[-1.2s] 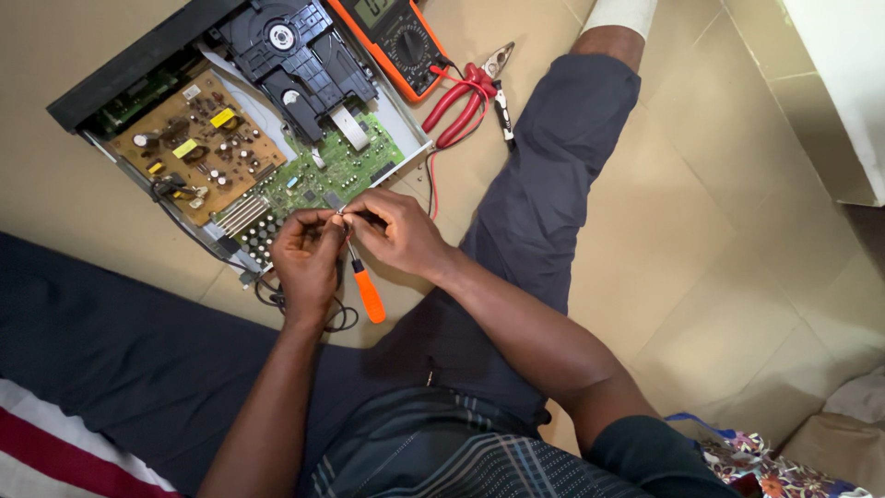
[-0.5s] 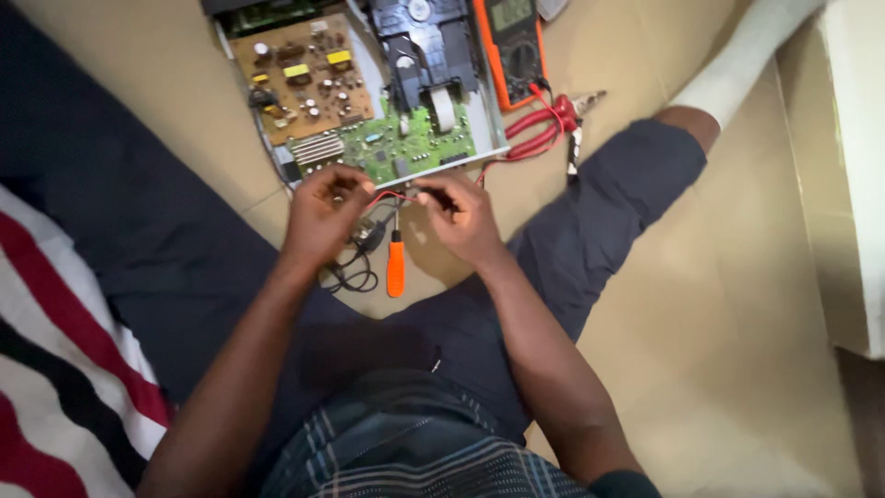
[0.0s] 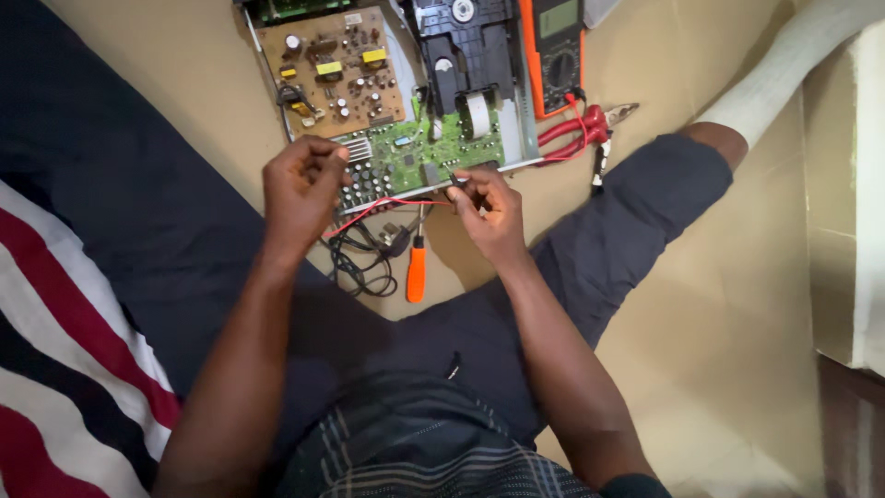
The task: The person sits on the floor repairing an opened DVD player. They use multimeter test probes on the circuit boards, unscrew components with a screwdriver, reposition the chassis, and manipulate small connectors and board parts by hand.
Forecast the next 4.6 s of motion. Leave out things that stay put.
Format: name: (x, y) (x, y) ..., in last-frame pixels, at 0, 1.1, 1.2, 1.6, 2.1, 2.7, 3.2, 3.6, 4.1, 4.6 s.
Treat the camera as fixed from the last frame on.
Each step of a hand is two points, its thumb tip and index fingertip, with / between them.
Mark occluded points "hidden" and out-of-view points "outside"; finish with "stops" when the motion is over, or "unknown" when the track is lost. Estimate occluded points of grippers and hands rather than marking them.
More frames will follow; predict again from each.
red multimeter test probe: (329, 169) (343, 148) (331, 139) (394, 190) (389, 187) (327, 140) (323, 125) (331, 124) stops
black multimeter test probe: (465, 185) (452, 178) (456, 164) (540, 162) (453, 206) (419, 193) (408, 202) (436, 137) (412, 135) (401, 138)
left hand: (344, 155)/(344, 155) (352, 161)/(346, 118) (341, 157)/(335, 113) (390, 195)/(396, 179) (383, 208)/(390, 183) (320, 147)/(344, 124) (334, 126)/(332, 114) (343, 124)/(337, 118) stops
right hand: (454, 194)/(457, 172) (456, 184)/(446, 147) (457, 166)/(456, 132) (532, 168)/(515, 153) (439, 210)/(424, 180) (405, 197)/(394, 178) (390, 205)/(377, 170) (431, 141)/(431, 130) (408, 141)/(412, 132) (403, 140)/(402, 133)

